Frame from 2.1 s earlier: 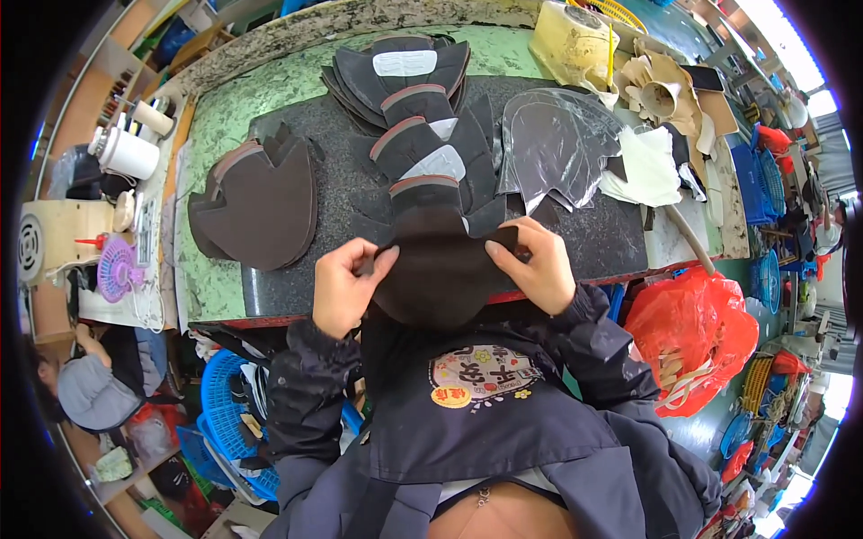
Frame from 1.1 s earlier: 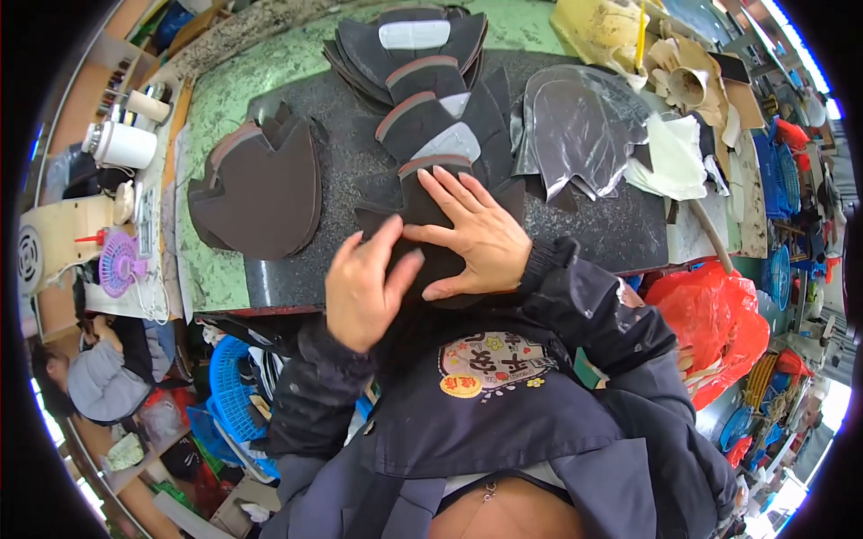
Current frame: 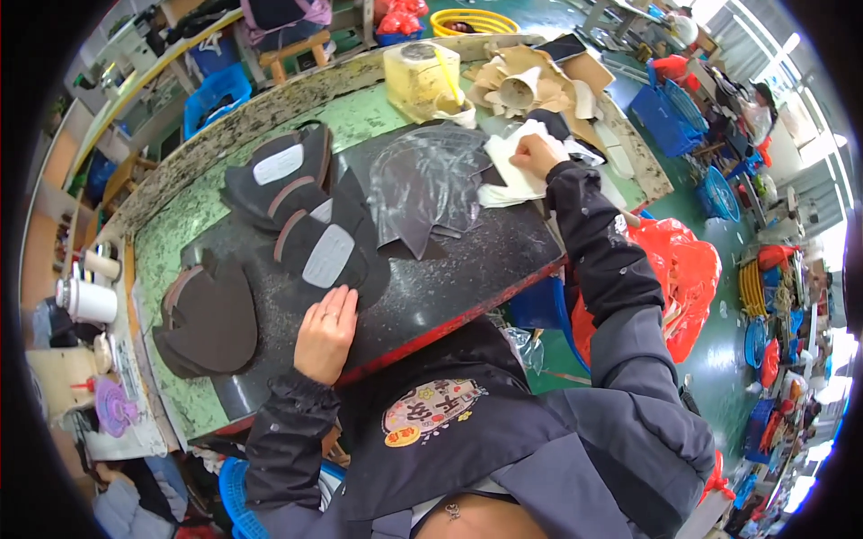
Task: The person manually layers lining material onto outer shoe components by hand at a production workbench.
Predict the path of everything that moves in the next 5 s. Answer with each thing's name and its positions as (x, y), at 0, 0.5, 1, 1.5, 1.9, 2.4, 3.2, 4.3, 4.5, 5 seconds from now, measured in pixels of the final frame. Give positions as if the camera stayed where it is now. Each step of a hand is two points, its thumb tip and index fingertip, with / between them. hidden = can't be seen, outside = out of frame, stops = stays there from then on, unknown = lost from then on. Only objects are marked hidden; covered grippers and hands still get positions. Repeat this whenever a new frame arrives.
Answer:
dark brown shoe lining: (421, 186) (421, 186) (421, 186) (421, 186) (421, 186) (421, 186) (421, 186) (419, 270) (408, 330) (415, 314)
black shoe upper with gray patch: (328, 256) (338, 310) (333, 297) stops
white toe reinforcement piece: (519, 155) (513, 203) (357, 323) (375, 331) (350, 325) (368, 283) (339, 344) (321, 346) stops
clear plastic backing film: hidden hidden hidden hidden hidden hidden hidden (402, 265) (410, 330) (413, 333)
left hand: (350, 318)/(350, 296) (350, 373)/(343, 356) (351, 312)/(343, 287) (362, 320)/(357, 293) (311, 298)/(317, 285) (403, 367)/(382, 334) (330, 362)/(334, 380) (364, 279)/(373, 272) (376, 293)/(377, 276) (377, 322)/(373, 294)
right hand: (511, 161)/(521, 159) (536, 186)/(537, 186) (362, 304)/(357, 295) (366, 310)/(364, 299) (429, 349)/(420, 352) (428, 290)/(407, 287) (375, 325)/(383, 319) (411, 312)/(404, 293) (389, 299)/(381, 291) (379, 308)/(379, 313)

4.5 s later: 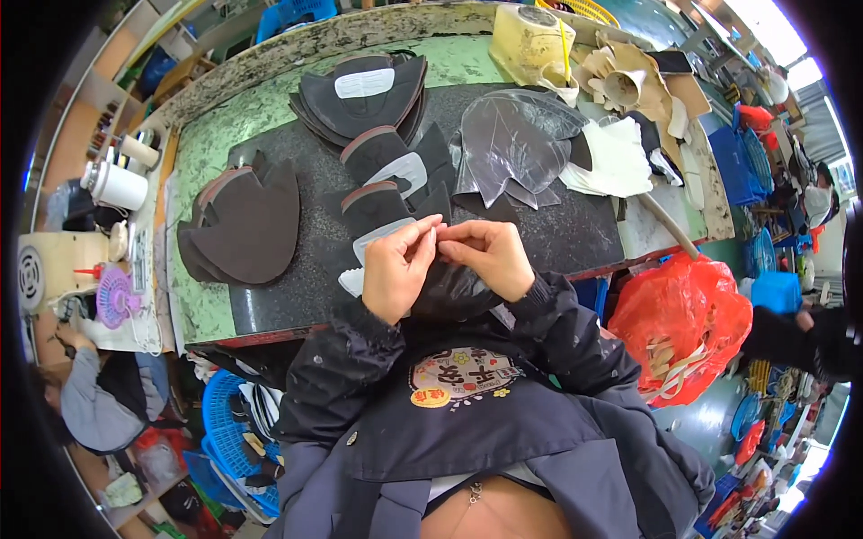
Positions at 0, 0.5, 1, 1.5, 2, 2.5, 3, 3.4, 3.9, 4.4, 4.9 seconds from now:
dark brown shoe lining: (456, 286) (476, 271) (444, 283) (408, 239) (457, 266) (461, 237) (455, 279) (407, 277) (386, 248) (380, 242) (380, 259)
left hand: (434, 238)/(439, 220) (429, 268)/(437, 238) (409, 268)/(412, 252) (375, 191)/(370, 186) (464, 294)/(481, 270) (436, 309)/(441, 297) (390, 323)/(381, 305) (362, 286)/(361, 279) (346, 255)/(347, 254) (350, 258)/(344, 264) (381, 313)/(360, 264)
right hand: (446, 247)/(439, 237) (435, 254)/(432, 260) (425, 264)/(420, 266) (509, 350)/(518, 350) (488, 232)/(443, 258) (506, 234)/(455, 231) (517, 291)/(476, 264) (447, 260)/(446, 259) (422, 225)/(449, 219) (383, 320)/(361, 250) (376, 252)/(353, 214)

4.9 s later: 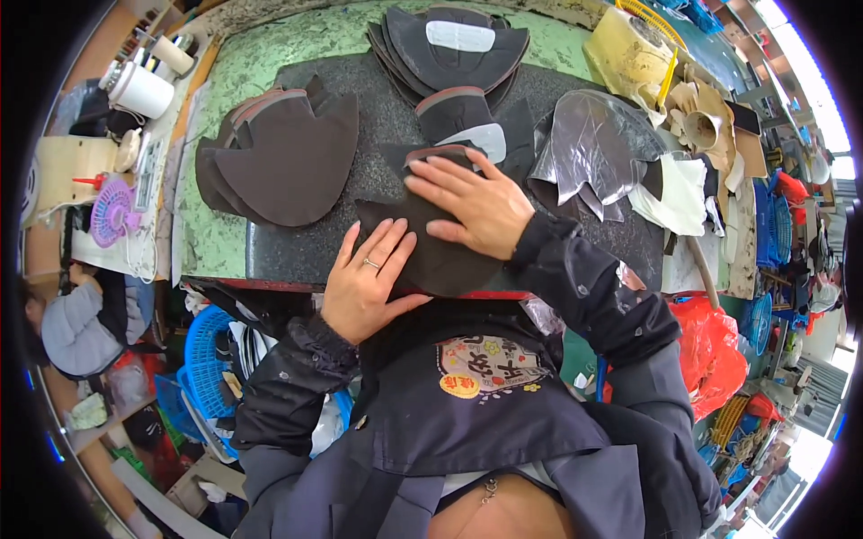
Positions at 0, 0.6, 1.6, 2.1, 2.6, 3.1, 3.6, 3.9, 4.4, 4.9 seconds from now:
dark brown shoe lining: (438, 240) (439, 220) (305, 148) (298, 160) stops
black shoe upper with gray patch: (471, 136) (471, 136) (471, 136) (473, 228) (510, 210) stops
white toe reinforcement piece: hidden hidden hidden hidden hidden hidden (741, 196) (714, 212) (696, 266) (498, 288)
stack of white reinforcement pieces: (674, 195) (674, 195) (674, 195) (666, 187) (711, 186) (713, 177) (687, 190) (697, 201) (687, 213) (687, 213)
left hand: (418, 297)/(410, 237) (420, 269)/(417, 263) (325, 123)/(292, 87) (447, 193)/(441, 157) (704, 228)/(701, 195) (702, 219)/(695, 202) (691, 189)/(671, 186) (657, 198)/(646, 196) (633, 257)/(625, 187) (450, 254)/(438, 248)
right hand: (432, 228)/(415, 179) (466, 319)/(435, 255) (540, 182)/(551, 146) (667, 207)/(693, 200) (687, 231)/(723, 207) (695, 231)/(715, 205) (690, 238)/(702, 211) (707, 232)/(710, 220) (642, 237)/(643, 210) (509, 267)/(514, 256)

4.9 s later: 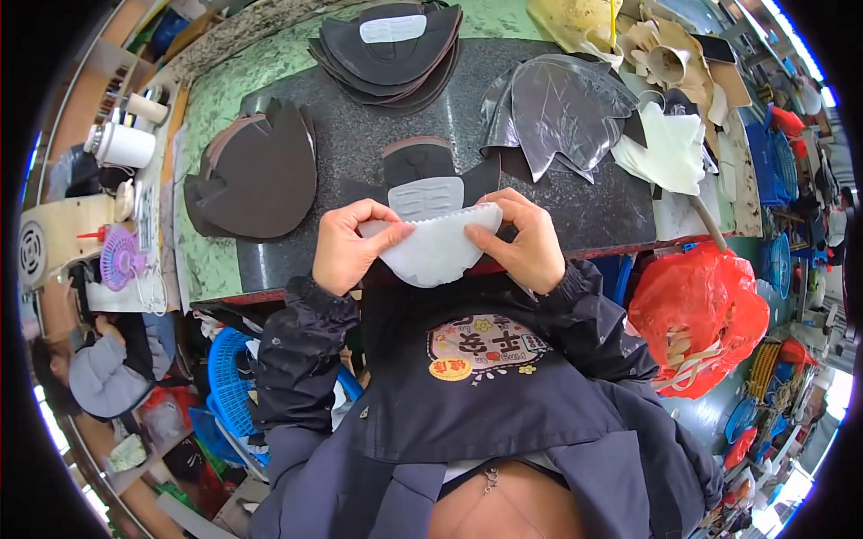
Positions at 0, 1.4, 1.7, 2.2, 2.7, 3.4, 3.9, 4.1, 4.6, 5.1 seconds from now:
dark brown shoe lining: (564, 110) (495, 248) (471, 238) (528, 228) (529, 195) (435, 271) (425, 214) (420, 213) (428, 217) (428, 208)
white toe reinforcement piece: (431, 248) hidden (407, 221) stops
clear plastic backing film: hidden (491, 251) (449, 282) (514, 246) (571, 337) hidden hidden hidden hidden hidden
left hand: (409, 230)/(398, 228) (449, 220)/(456, 202) (438, 171)/(434, 170) (533, 194)/(529, 186) (531, 277)/(550, 258) (379, 249)/(381, 242) (384, 193)/(374, 204) (381, 197)/(363, 198) (401, 285)/(404, 241) (420, 263)/(416, 249)
right hand: (471, 233)/(476, 222) (467, 212)/(457, 219) (484, 320)/(492, 316) (531, 273)/(574, 181) (628, 289)/(551, 244) (495, 235)/(492, 229) (482, 189)/(502, 176) (410, 264)/(395, 183) (460, 234)/(428, 193) (472, 293)/(440, 209)

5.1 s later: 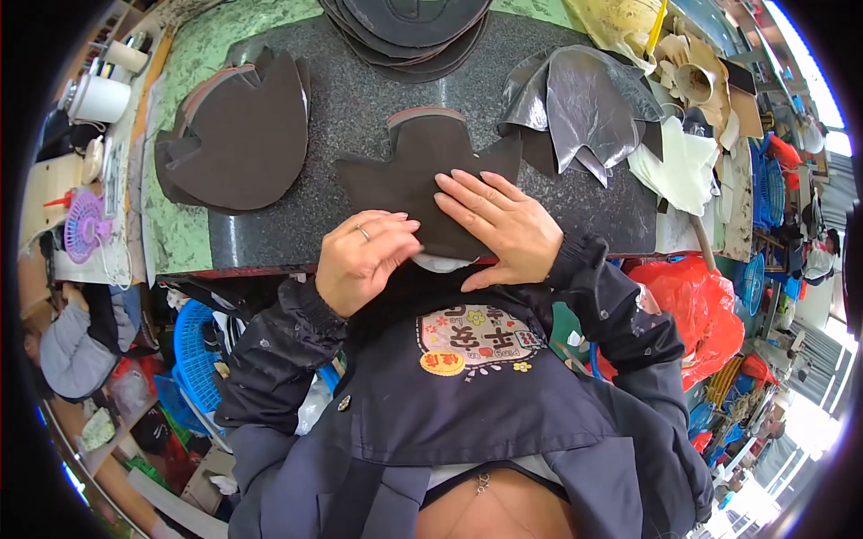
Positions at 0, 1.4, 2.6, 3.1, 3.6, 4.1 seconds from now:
dark brown shoe lining: (425, 189) (222, 114) stops
black shoe upper with gray patch: (409, 11) outside (497, 182) stops
white toe reinforcement piece: hidden hidden hidden (707, 179) (701, 169) (636, 147)
stack of white reinforcement pieces: (677, 166) (677, 166) (670, 151) (719, 174) (719, 194) (665, 169)
left hand: (414, 252)/(413, 238) (407, 49)/(401, 16) (623, 185)/(638, 139) (663, 130)/(657, 134) (595, 117)/(594, 115) (493, 63)/(500, 66)
right hand: (467, 289)/(443, 196) (438, 74)/(432, 65) (669, 143)/(674, 143) (672, 153)/(675, 150) (612, 147)/(614, 127) (691, 172)/(697, 166)

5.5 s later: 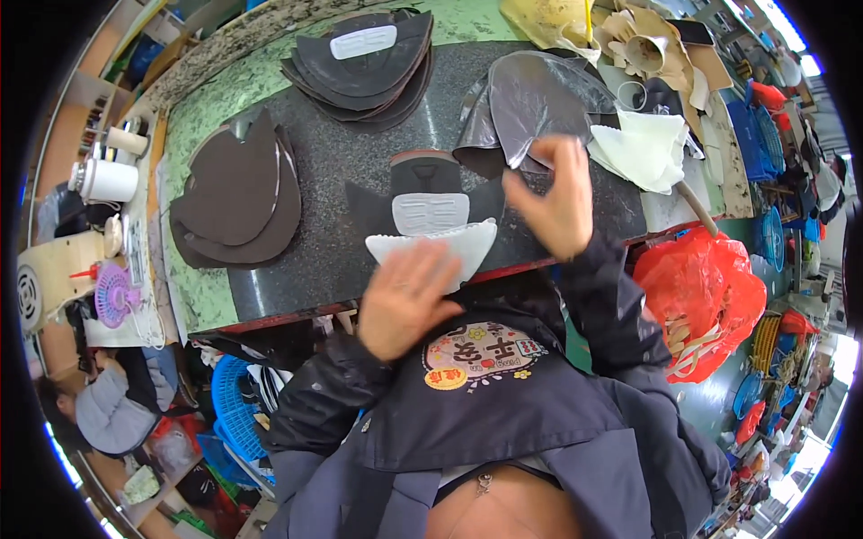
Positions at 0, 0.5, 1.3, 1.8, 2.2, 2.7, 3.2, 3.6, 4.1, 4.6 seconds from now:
dark brown shoe lining: (537, 102) (507, 172) (481, 244) (461, 248) (437, 214) (463, 241) (439, 272) (429, 229) (425, 228) (434, 227)
white toe reinforcement piece: (438, 251) (446, 275) (446, 275) (446, 275) (446, 275) (446, 275) (446, 275) hidden hidden hidden
clear plastic backing film: hidden (493, 171) (481, 244) (461, 248) (555, 309) hidden hidden hidden hidden hidden
left hand: (448, 310)/(456, 262) (452, 156)/(464, 178) (442, 221)/(445, 215) (432, 206)/(445, 209) (439, 142)/(430, 140) (406, 279)/(454, 272) (373, 271)/(371, 263) (374, 215)/(371, 221) (377, 217)/(363, 234) (404, 292)/(392, 229)
right hand: (513, 180)/(536, 152) (496, 220)/(502, 204) (456, 222)/(455, 229) (444, 227)/(455, 237) (576, 326)/(583, 320) (517, 236)/(467, 229) (501, 244)/(493, 233) (485, 197)/(486, 166) (446, 241)/(437, 173) (491, 338)/(485, 330)

